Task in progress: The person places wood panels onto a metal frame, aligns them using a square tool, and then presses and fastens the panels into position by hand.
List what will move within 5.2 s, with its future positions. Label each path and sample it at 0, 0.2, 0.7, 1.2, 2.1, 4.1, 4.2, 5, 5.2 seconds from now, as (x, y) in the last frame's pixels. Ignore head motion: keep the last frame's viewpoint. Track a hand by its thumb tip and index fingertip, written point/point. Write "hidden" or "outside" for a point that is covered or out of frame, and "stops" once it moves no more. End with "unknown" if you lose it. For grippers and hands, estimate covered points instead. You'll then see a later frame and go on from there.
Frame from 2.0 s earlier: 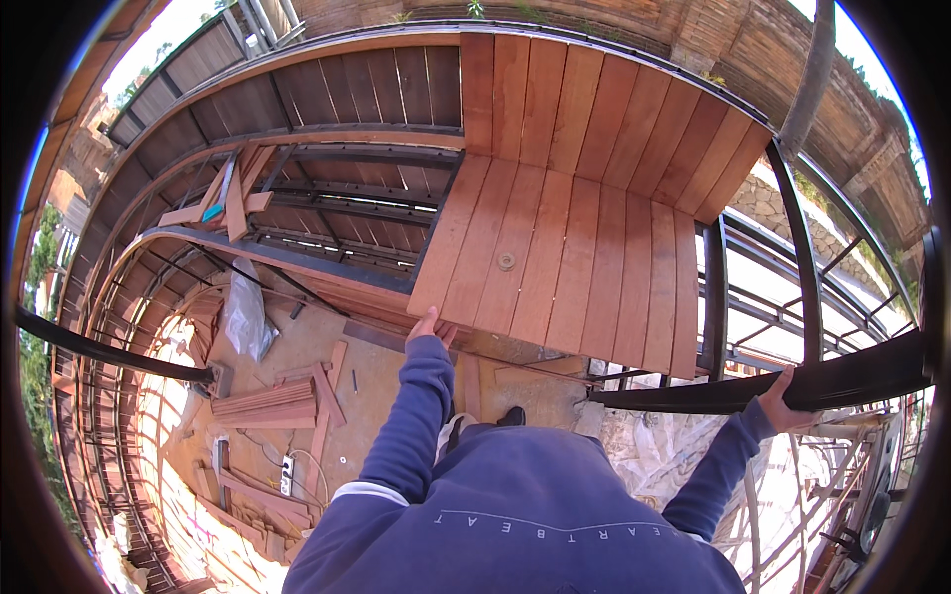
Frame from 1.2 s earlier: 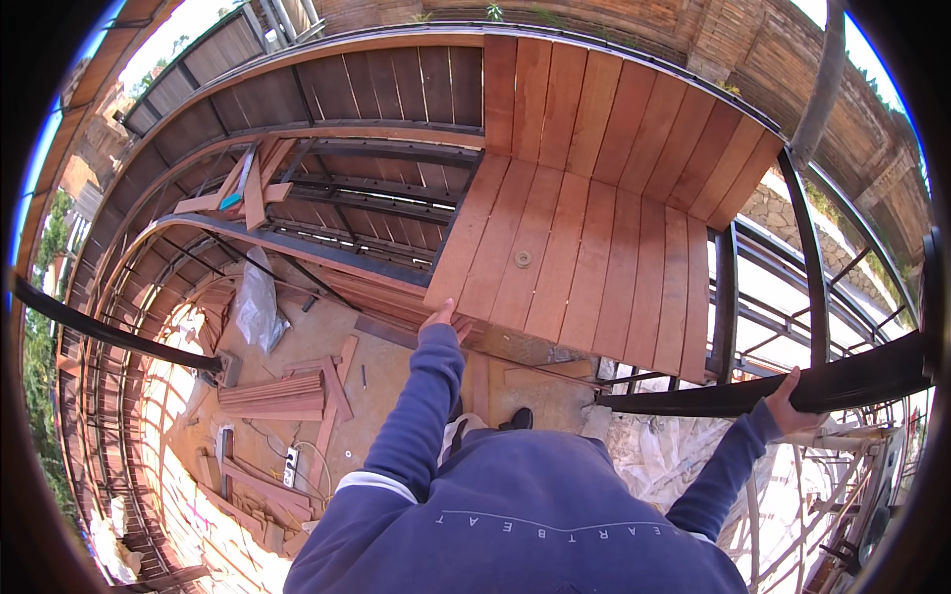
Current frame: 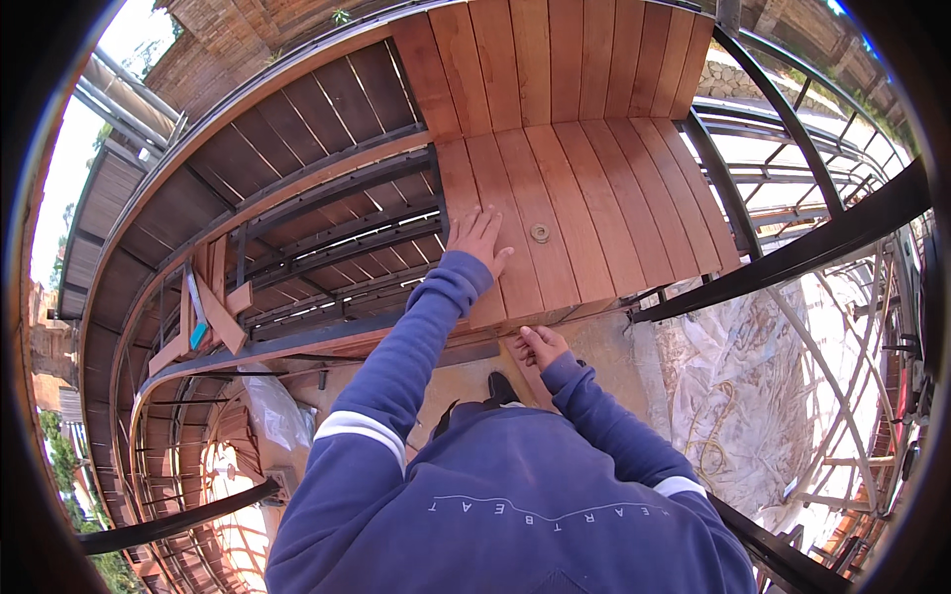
right hand: (526, 329)/(521, 342) (525, 311)/(517, 329) (525, 308)/(514, 323) (524, 309)/(512, 326) (524, 313)/(514, 328) (493, 323)/(489, 332) (494, 324)/(491, 332) (527, 308)/(518, 322) (523, 307)/(516, 322)

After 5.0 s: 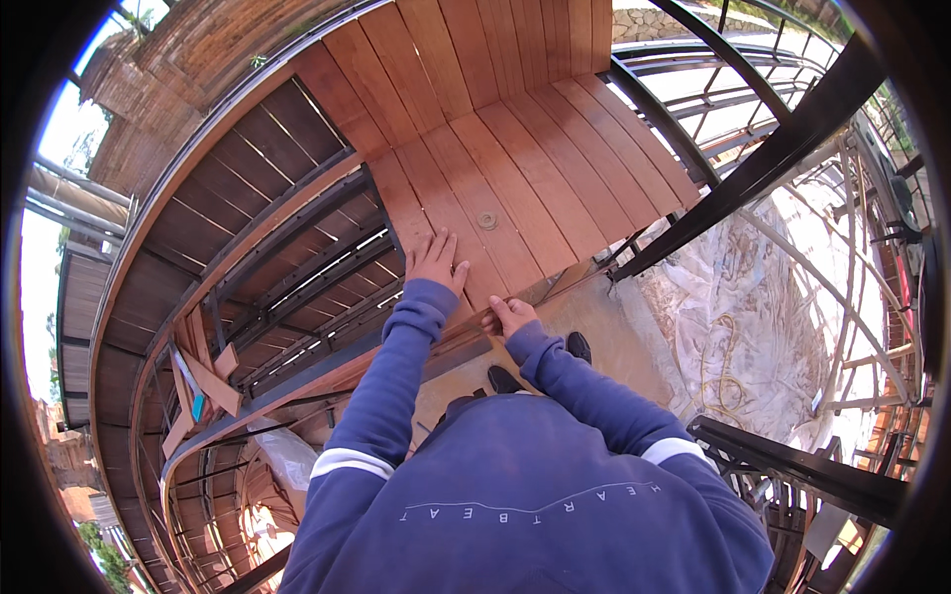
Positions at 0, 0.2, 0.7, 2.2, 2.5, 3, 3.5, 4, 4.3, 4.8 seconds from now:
left hand: (463, 265)/(451, 235) (459, 267)/(449, 235) (516, 251)/(515, 211) (624, 296)/(630, 268) (616, 400)/(611, 394) (635, 455)/(627, 459) (647, 427)/(642, 427) (671, 412)/(668, 412) (682, 409)/(679, 410) (682, 413)/(674, 413)
right hand: (494, 297)/(490, 313) (490, 297)/(488, 314) (585, 365)/(582, 373) (671, 351)/(673, 353) (674, 317)/(678, 321) (696, 327)/(698, 322) (687, 278)/(690, 277) (670, 263)/(675, 259) (662, 276)/(666, 269) (672, 269)/(676, 263)

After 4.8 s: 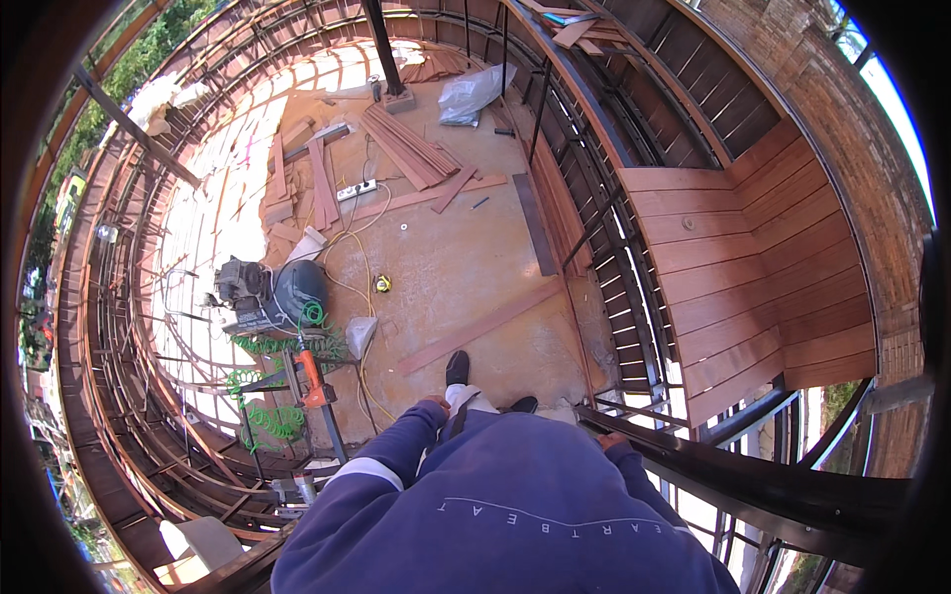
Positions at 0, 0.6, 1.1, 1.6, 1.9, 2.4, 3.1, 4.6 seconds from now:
left hand: (447, 414)/(447, 409) (456, 407)/(455, 404) (451, 408)/(448, 407) (453, 404)/(452, 402) (453, 409)/(452, 407) (450, 412)/(450, 410) (438, 398)/(438, 398) (492, 255)/(493, 258)
right hand: (597, 434)/(598, 444) (596, 440)/(600, 445) (594, 437)/(597, 444) (592, 444)/(594, 446) (593, 440)/(596, 445) (596, 442)/(597, 447) (585, 452)/(588, 451) (545, 394)/(546, 400)

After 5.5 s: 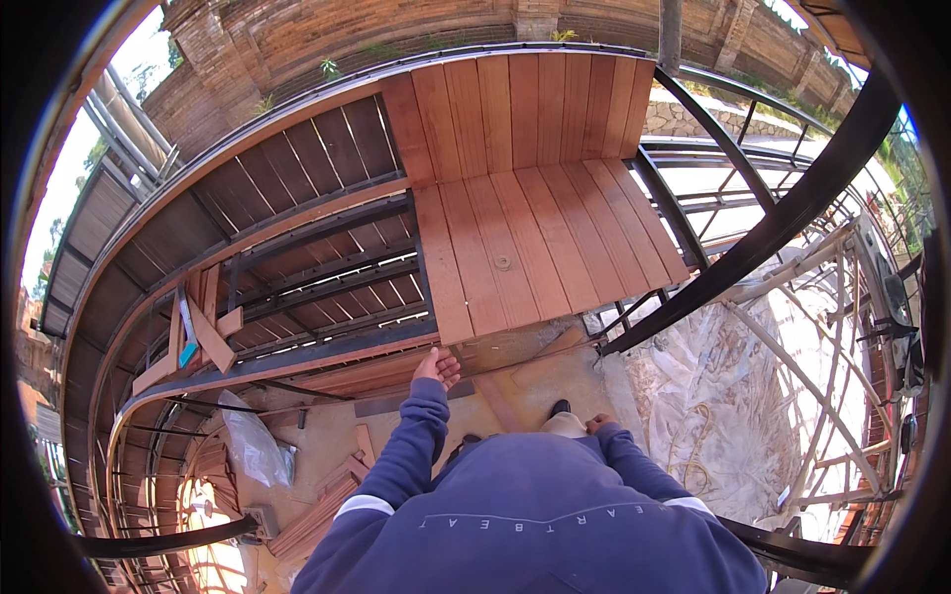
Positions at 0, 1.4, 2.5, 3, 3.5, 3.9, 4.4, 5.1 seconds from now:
left hand: (432, 351)/(446, 354) (592, 318)/(594, 319) unknown
right hand: (587, 425)/(591, 426) (629, 297)/(624, 305) (624, 299)/(616, 311) (624, 298)/(616, 309) (667, 293)/(658, 300) (668, 291)/(661, 299) (655, 297)/(649, 305) (655, 301)/(650, 307)

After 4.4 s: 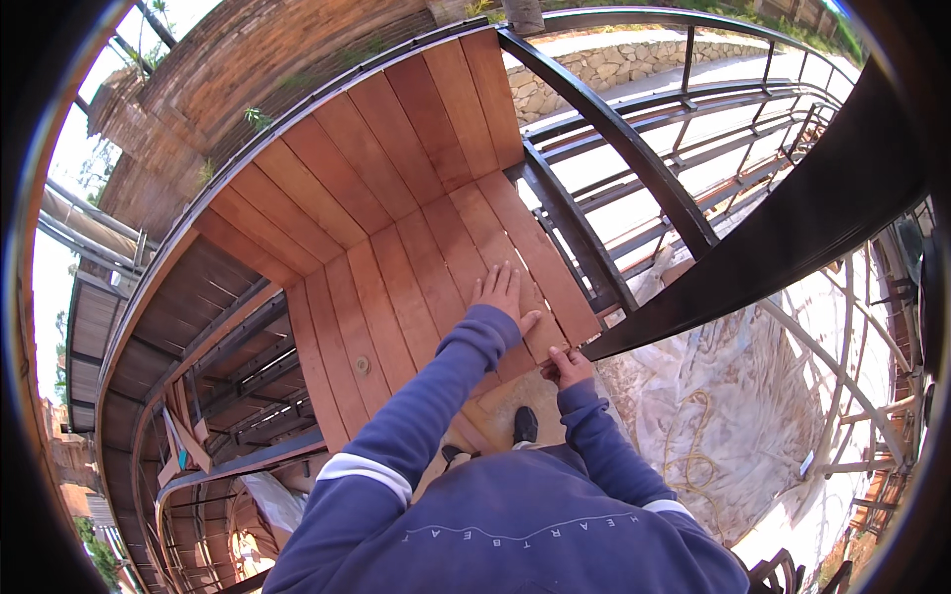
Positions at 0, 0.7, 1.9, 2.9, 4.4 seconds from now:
left hand: (534, 311)/(514, 268) (504, 310)/(490, 271) (469, 397)/(482, 394) (431, 416)/(437, 414) (391, 442)/(394, 435)
right hand: (555, 347)/(552, 355) (555, 353)/(552, 359) (495, 381)/(494, 384) (472, 399)/(474, 401) (435, 426)/(438, 426)

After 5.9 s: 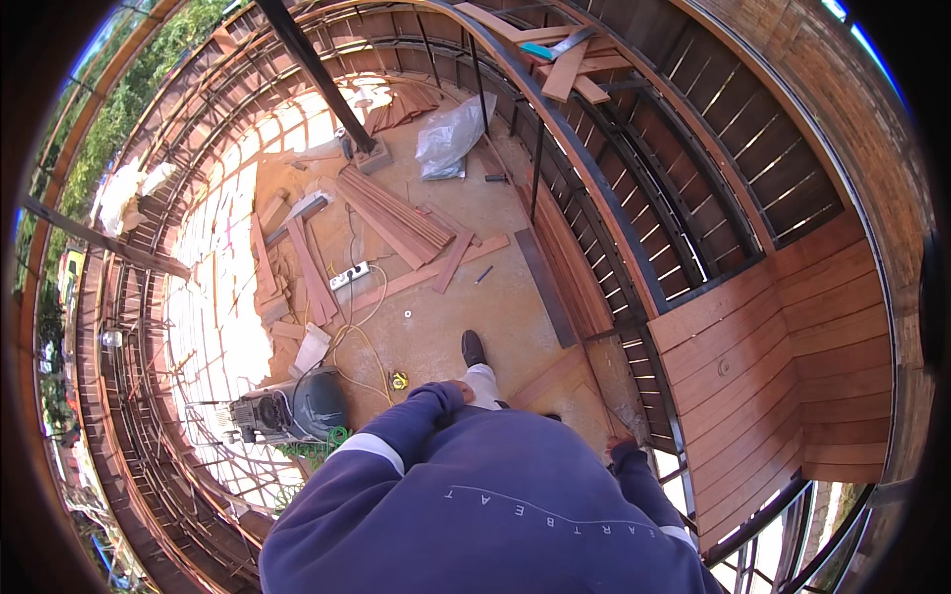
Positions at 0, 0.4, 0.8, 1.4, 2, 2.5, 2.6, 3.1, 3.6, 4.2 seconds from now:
left hand: (474, 397)/(472, 394) (416, 357)/(415, 360) (394, 380)/(394, 384) (395, 350)/(398, 358) (311, 283)/(315, 290) (345, 234)/(347, 240) (358, 247)/(360, 251) (335, 249)/(336, 249) (344, 264)/(347, 263) (368, 259)/(370, 258)
right hand: (606, 437)/(607, 438) (559, 361)/(561, 357) (491, 275)/(496, 280) (519, 250)/(525, 249) (402, 264)/(410, 270) (408, 357)/(410, 365) (386, 376)/(391, 385) (356, 370)/(360, 378) (351, 376)/(358, 383) (374, 400)/(379, 406)

